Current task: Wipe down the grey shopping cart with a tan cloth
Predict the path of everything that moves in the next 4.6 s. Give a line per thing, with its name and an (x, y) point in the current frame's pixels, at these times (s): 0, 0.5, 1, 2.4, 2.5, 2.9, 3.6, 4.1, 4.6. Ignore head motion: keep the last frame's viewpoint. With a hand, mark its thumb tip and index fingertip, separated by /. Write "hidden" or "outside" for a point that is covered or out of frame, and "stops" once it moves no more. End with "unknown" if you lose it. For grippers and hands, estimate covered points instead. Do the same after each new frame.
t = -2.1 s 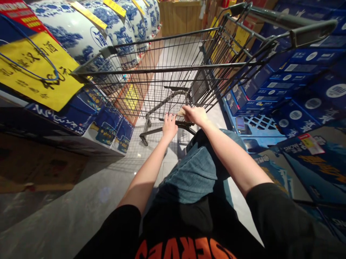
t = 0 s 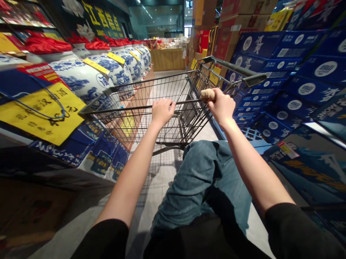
grey wire shopping cart: (165, 109) (167, 106) stops
tan cloth: (208, 95) (204, 101) (204, 111) (191, 127) (194, 121) (188, 126) (202, 112) (203, 109) (210, 102)
left hand: (174, 103)/(173, 109) (172, 103)/(171, 107) (173, 105)/(174, 103) (179, 128)/(183, 123) (178, 127)/(182, 122) (176, 126)/(179, 122) (178, 124)/(180, 124) stops
right hand: (211, 100)/(213, 92) (205, 110)/(202, 103) (207, 118)/(202, 114) (196, 129)/(193, 127) (199, 124)/(195, 122) (194, 129)/(190, 128) (202, 120)/(198, 115) (204, 116)/(201, 111) (208, 114)/(205, 108)

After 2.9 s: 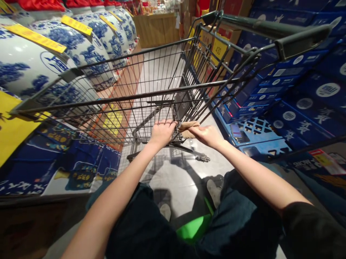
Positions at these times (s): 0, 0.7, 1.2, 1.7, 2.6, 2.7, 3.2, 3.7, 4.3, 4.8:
tan cloth: (188, 129) (207, 110) (210, 107) (223, 96) (214, 110) (213, 111) (211, 113) (205, 121) (198, 129) (198, 126)
right hand: (196, 132)/(190, 130) (207, 121)/(202, 114) (212, 116)/(206, 109) (218, 115)/(214, 105) (213, 121)/(207, 112) (212, 123)/(205, 115) (212, 124)/(207, 115) (210, 128)/(202, 120) (205, 134)/(195, 127) (204, 132)/(196, 125)

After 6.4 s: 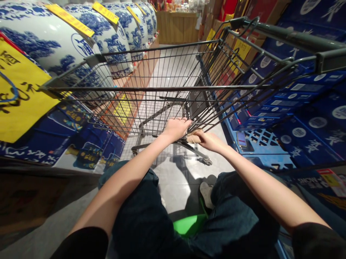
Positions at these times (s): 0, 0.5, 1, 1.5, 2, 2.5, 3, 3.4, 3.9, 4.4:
tan cloth: (194, 137) (192, 135) (189, 136) (187, 138) (189, 138) (206, 127) (255, 108) (223, 117) (218, 127) (208, 132)
right hand: (200, 142)/(193, 135) (199, 138)/(192, 131) (195, 140)/(188, 133) (194, 141)/(187, 136) (196, 140)/(190, 137) (212, 133)/(206, 123) (250, 116)/(257, 107) (225, 127)/(225, 118) (220, 132)/(218, 126) (211, 137)/(209, 135)

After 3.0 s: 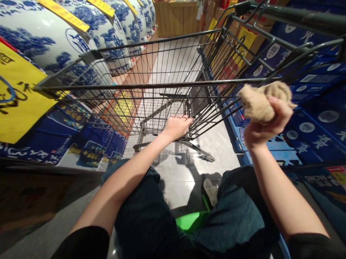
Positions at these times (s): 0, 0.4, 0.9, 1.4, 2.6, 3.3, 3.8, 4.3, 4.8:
tan cloth: (262, 102) (226, 113) (221, 124) (211, 129) hidden (210, 127) (216, 123) (239, 108) (255, 103)
left hand: (188, 124)/(190, 122) (189, 122)/(189, 121) (188, 122)/(189, 120) (189, 122)/(189, 120) (189, 122)/(189, 120) (188, 122)/(189, 121) (188, 122)/(190, 120) (188, 123)/(191, 119) (205, 105)/(209, 94)
right hand: (256, 112)/(264, 102) (228, 123)/(228, 114) (222, 129)/(220, 123) (213, 134)/(212, 132) unknown

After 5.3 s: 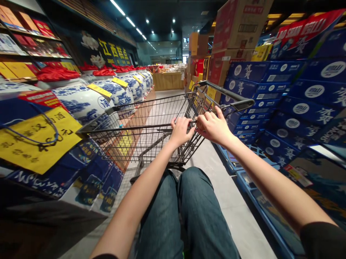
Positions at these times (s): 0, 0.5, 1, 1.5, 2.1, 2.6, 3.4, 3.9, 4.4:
tan cloth: (199, 127) (251, 94) (240, 108) (218, 121) (204, 107) (157, 128) (119, 131) (107, 130) hidden
left hand: (192, 128)/(192, 123) (186, 130)/(189, 125) (175, 128)/(175, 130) (158, 122)/(157, 130) (139, 112)/(144, 116) (146, 119)/(152, 112) (106, 117)/(110, 115) (101, 113)/(98, 117) unknown
right hand: (198, 129)/(198, 123) (253, 97)/(252, 91) (237, 106)/(236, 105) (215, 126)/(212, 119) (203, 117)/(204, 98) (151, 137)/(152, 127) (201, 98)/(205, 107) (193, 102)/(198, 113) (196, 104)/(200, 115)

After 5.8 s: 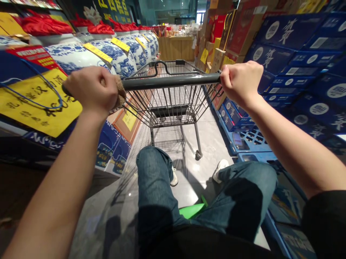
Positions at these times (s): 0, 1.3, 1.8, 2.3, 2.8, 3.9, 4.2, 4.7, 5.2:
grey wire shopping cart: (170, 95) (183, 93) (182, 93) (182, 94) (180, 93) (177, 101) (179, 98) (176, 95) (173, 97)
tan cloth: (119, 94) (131, 86) (148, 86) (166, 88) (153, 85) (196, 82) (176, 84) (209, 80) (212, 80)
left hand: (110, 70)/(109, 79) (129, 70)/(127, 75) (144, 70)/(140, 80) (162, 74)/(160, 78) (147, 69)/(144, 79) (193, 72)/(189, 77) (176, 68)/(175, 78) (207, 70)/(203, 76) (209, 69)/(207, 76)
right hand: (220, 69)/(221, 83) (235, 66)/(234, 81) (235, 67)/(233, 81) (232, 64)/(229, 80) (229, 65)/(227, 80) (224, 69)/(221, 81) (224, 69)/(218, 81) (223, 68)/(222, 81) (224, 66)/(222, 79)

